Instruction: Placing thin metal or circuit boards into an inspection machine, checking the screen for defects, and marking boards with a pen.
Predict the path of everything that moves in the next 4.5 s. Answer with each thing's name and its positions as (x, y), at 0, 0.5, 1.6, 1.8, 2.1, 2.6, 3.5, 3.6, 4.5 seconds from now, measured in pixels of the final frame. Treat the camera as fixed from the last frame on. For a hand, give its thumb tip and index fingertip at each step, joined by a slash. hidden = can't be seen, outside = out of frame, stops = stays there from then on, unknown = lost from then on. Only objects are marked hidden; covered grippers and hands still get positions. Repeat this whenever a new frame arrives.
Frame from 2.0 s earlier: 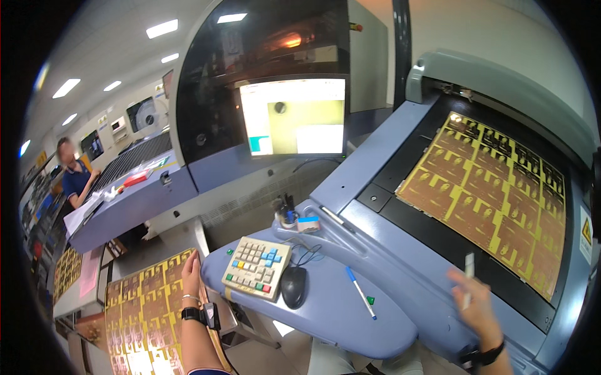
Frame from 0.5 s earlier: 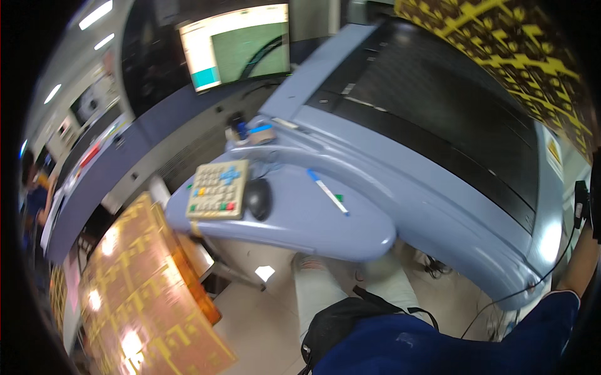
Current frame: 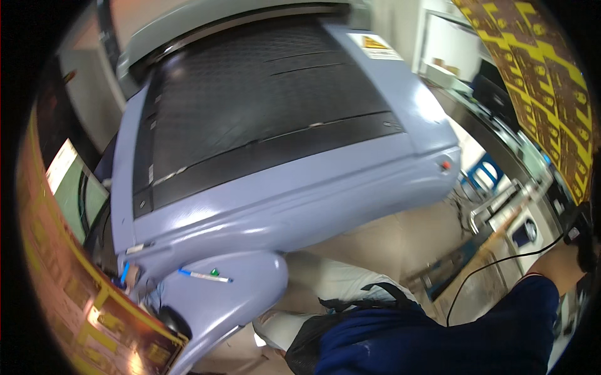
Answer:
copper and yellow circuit board panel: (140, 322) (161, 105) (201, 106) (226, 90) (222, 100) (231, 92) (226, 96) (224, 96) (220, 98)
white marker pen: hidden hidden hidden hidden hidden hidden hidden (345, 74) (241, 222)

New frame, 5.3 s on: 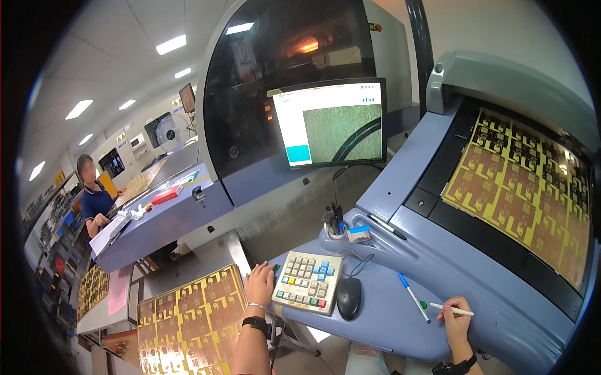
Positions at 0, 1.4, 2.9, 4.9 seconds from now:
left hand: (271, 273)/(272, 266) (270, 273)/(270, 266) (269, 272)/(270, 267) (515, 278)/(540, 258)

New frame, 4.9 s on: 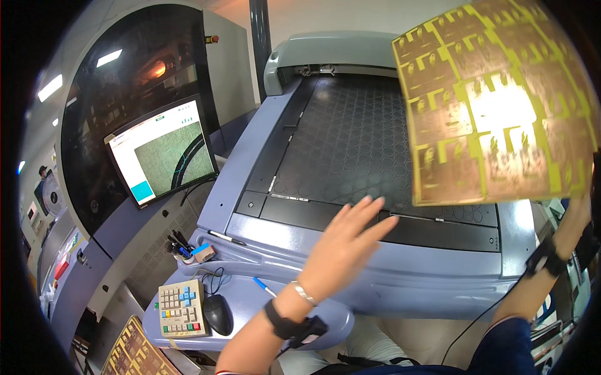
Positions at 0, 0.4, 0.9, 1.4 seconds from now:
copper and yellow circuit board panel: hidden (449, 156) (391, 142) (388, 147)
left hand: (370, 248)/(392, 220) (384, 221)/(399, 198) (323, 190)/(323, 174) (301, 204)/(300, 187)

